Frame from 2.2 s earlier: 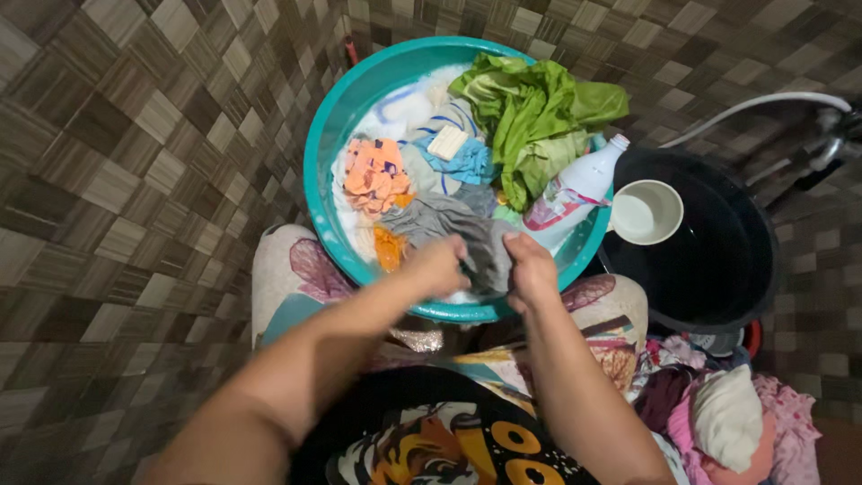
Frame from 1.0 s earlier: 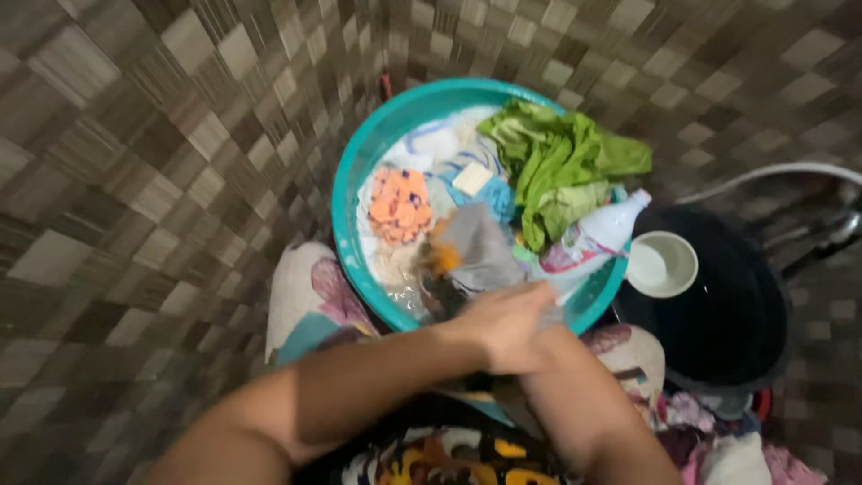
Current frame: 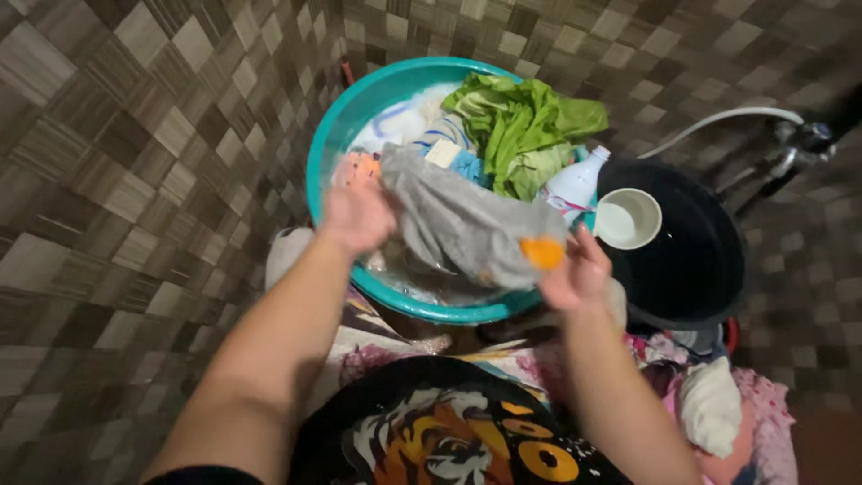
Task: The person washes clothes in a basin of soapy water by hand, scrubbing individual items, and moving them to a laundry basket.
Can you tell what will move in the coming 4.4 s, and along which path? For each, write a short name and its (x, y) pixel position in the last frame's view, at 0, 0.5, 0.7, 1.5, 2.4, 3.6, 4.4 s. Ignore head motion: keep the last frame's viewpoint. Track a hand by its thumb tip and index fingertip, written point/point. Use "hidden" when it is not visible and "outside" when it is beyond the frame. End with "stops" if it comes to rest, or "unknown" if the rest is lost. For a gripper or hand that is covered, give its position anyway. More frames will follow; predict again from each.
gray shirt with orange trim: (467, 226) (489, 227) (477, 239) (464, 249) (430, 231) (436, 284) (402, 263)
white soap bar: (442, 154) (442, 154) (442, 154) (442, 154) hidden (449, 159) (450, 249)
left hand: (348, 154)/(392, 164) (412, 255)/(418, 235) (393, 234)/(409, 221) (456, 244)/(482, 249) (371, 260)/(381, 244) (454, 295)/(440, 281) (436, 295)/(441, 276)
right hand: (574, 231)/(537, 218) (614, 221)/(597, 220) (563, 231)/(580, 220) (499, 275)/(492, 271) (526, 305)/(525, 283) (451, 207)/(467, 179) (448, 265)/(445, 260)

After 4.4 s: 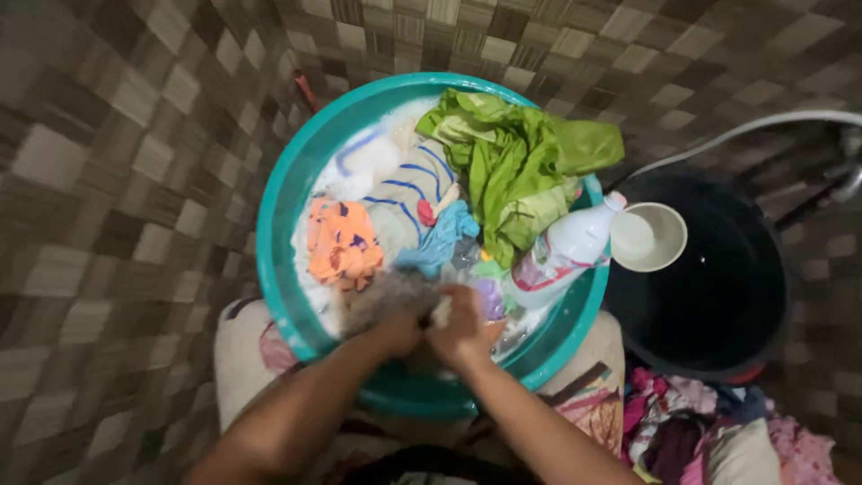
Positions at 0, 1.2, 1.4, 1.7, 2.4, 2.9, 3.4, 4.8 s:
gray shirt with orange trim: (393, 307) (404, 288) (413, 312) (386, 275) (409, 297) (409, 293) (399, 331) (413, 312)
white soap bar: (442, 311) (434, 320) (428, 330) (417, 344) (391, 380) hidden hidden hidden
left hand: (432, 345)/(437, 317) (452, 280)/(467, 257) (471, 311)/(485, 290) (412, 257)/(433, 231) (433, 284)/(448, 271) (435, 261)/(450, 250) (430, 297)/(447, 293) (442, 281)/(459, 274)
right hand: (443, 309)/(441, 301) (409, 298)/(423, 265) (453, 243)/(443, 236) (459, 262)/(440, 256) (395, 302)/(414, 267) (441, 274)/(427, 264) (443, 267)/(435, 250) (465, 268)/(448, 250)

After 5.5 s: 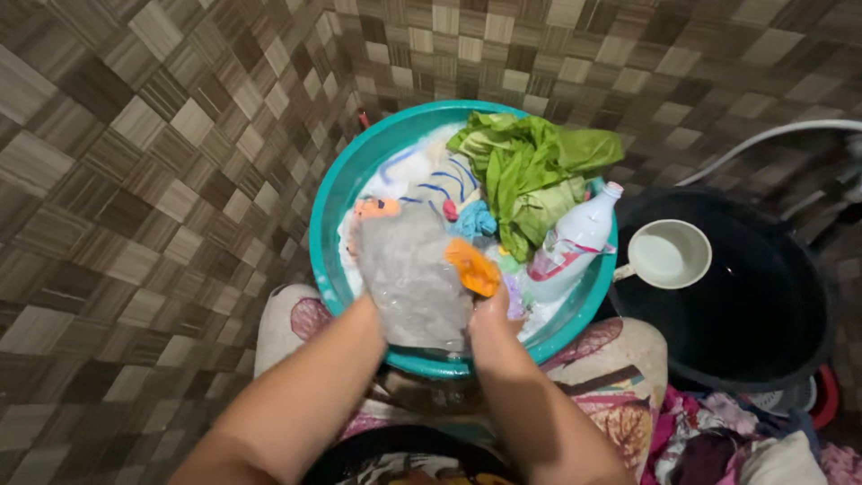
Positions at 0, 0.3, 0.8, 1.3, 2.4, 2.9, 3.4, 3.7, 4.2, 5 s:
gray shirt with orange trim: (418, 276) (419, 280) (438, 270) (452, 255) (413, 278) (430, 256) (413, 298) (436, 308) (449, 303) (447, 303)
white soap bar: hidden (425, 290) hidden hidden (411, 295) (430, 278) (446, 263) (520, 186) (548, 171) (548, 171)
left hand: (442, 231)/(448, 217) (469, 253)/(478, 254) (454, 237)/(463, 240) (417, 210)/(479, 220) (412, 240)/(438, 243) (372, 190)/(432, 184) (442, 264)/(455, 253) (441, 320)/(447, 298) (434, 263)/(443, 268) (462, 266)/(472, 276)
right hand: (493, 261)/(478, 252) (421, 305)/(440, 268) (486, 255)/(476, 258) (501, 259)/(485, 245) (412, 299)/(429, 266) (498, 257)/(482, 254) (441, 269)/(446, 253) (507, 186)/(528, 179) (472, 212)/(488, 195) (451, 245)/(456, 253)

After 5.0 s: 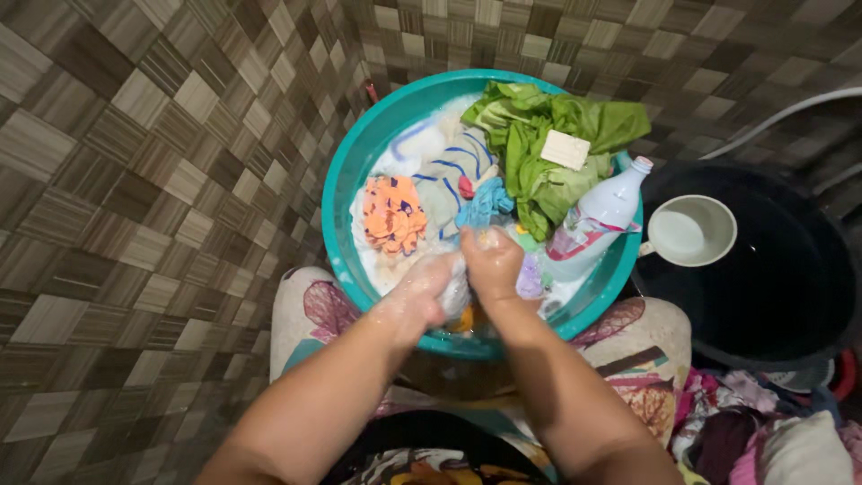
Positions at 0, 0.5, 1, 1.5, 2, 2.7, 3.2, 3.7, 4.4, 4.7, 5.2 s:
gray shirt with orange trim: (455, 290) (452, 263) (443, 262) (438, 225) (456, 283) (459, 244) (453, 268) (437, 234) (469, 282) (462, 274) (438, 235)
left hand: (470, 252)/(481, 262) (363, 205)/(408, 221) (429, 256)/(420, 261) (395, 175)/(420, 183) (465, 244)/(480, 255) (379, 224)/(393, 212) (402, 245)/(424, 252) (382, 178)/(403, 177) (456, 253)/(479, 264) (431, 238)/(456, 247) (455, 265)/(462, 262)
right hand: (460, 231)/(465, 240) (543, 230)/(543, 216) (517, 217)/(525, 212) (467, 246)/(473, 229) (463, 239)/(466, 233) (539, 223)/(543, 219) (523, 227)/(536, 211) (488, 257)/(502, 237) (402, 283)/(413, 289) (508, 235)/(512, 238) (460, 243)/(476, 219)

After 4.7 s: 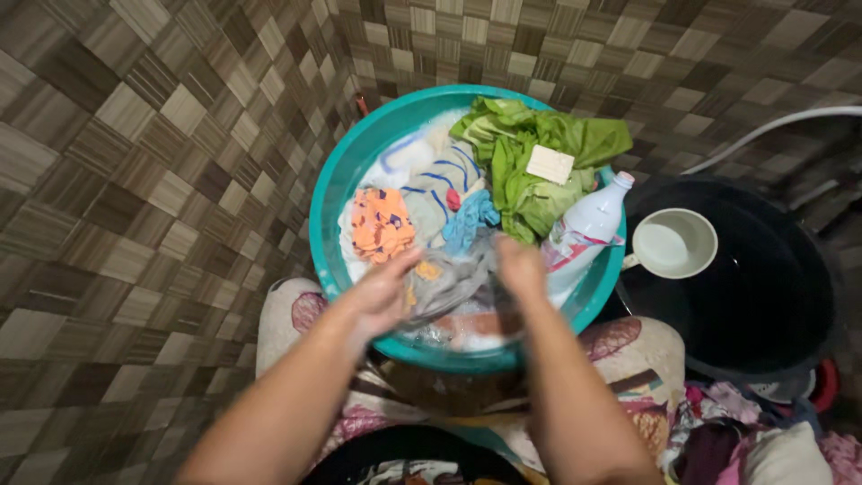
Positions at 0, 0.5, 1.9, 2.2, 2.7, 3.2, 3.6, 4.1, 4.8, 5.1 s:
gray shirt with orange trim: (451, 283) (427, 245) (447, 263) (417, 271) (423, 258) (449, 281) (444, 272) (440, 289) (436, 286) (513, 266)
left hand: (420, 248)/(445, 257) (444, 274)/(452, 271) (364, 220)/(405, 231) (362, 231)/(424, 238) (393, 208)/(415, 207) (439, 250)/(460, 255) (355, 222)/(404, 227) (400, 276)/(425, 276) (496, 255)/(511, 257) (476, 246)/(495, 253)
right hand: (497, 243)/(501, 246) (448, 253)/(464, 228) (514, 258)/(522, 247) (461, 266)/(468, 221) (418, 279)/(421, 252) (421, 256)/(432, 262) (526, 236)/(528, 244) (434, 324)/(448, 288) (443, 288)/(434, 256) (578, 221)/(574, 209)

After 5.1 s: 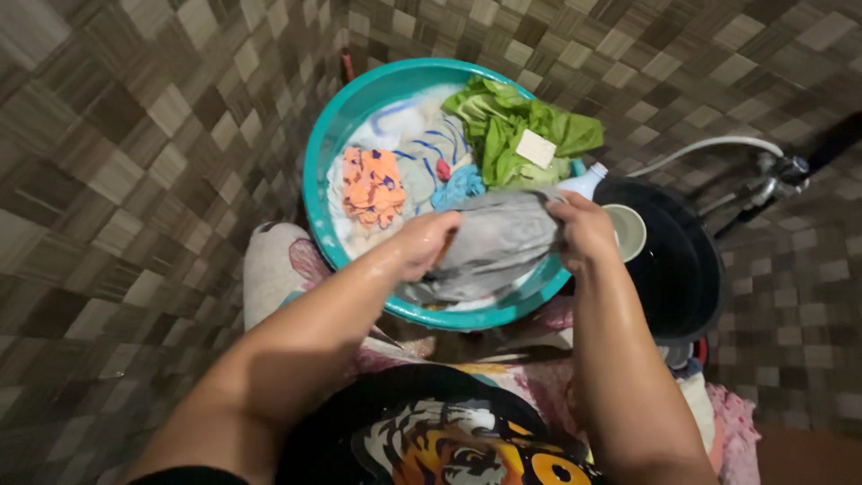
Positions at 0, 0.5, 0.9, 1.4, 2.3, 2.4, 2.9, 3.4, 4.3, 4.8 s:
gray shirt with orange trim: (492, 242) (462, 227) (466, 203) (423, 255) (475, 228) (465, 228) (475, 233) (443, 254) (452, 224) (430, 200)
left hand: (465, 220)/(478, 229) (450, 251)/(428, 252) (458, 163)/(466, 162) (439, 214)/(455, 225) (436, 198)/(463, 205) (441, 195)/(473, 200) (456, 247)/(428, 209) (465, 260)/(461, 273) (399, 180)/(434, 183) (411, 141)/(430, 141)
right hand: (551, 206)/(547, 197) (535, 180)/(547, 161) (470, 229)/(489, 217) (416, 251)/(422, 234) (527, 230)/(524, 227) (525, 232)/(523, 225) (530, 221)/(518, 203) (474, 198)/(476, 177) (541, 210)/(549, 209) (448, 232)/(462, 210)

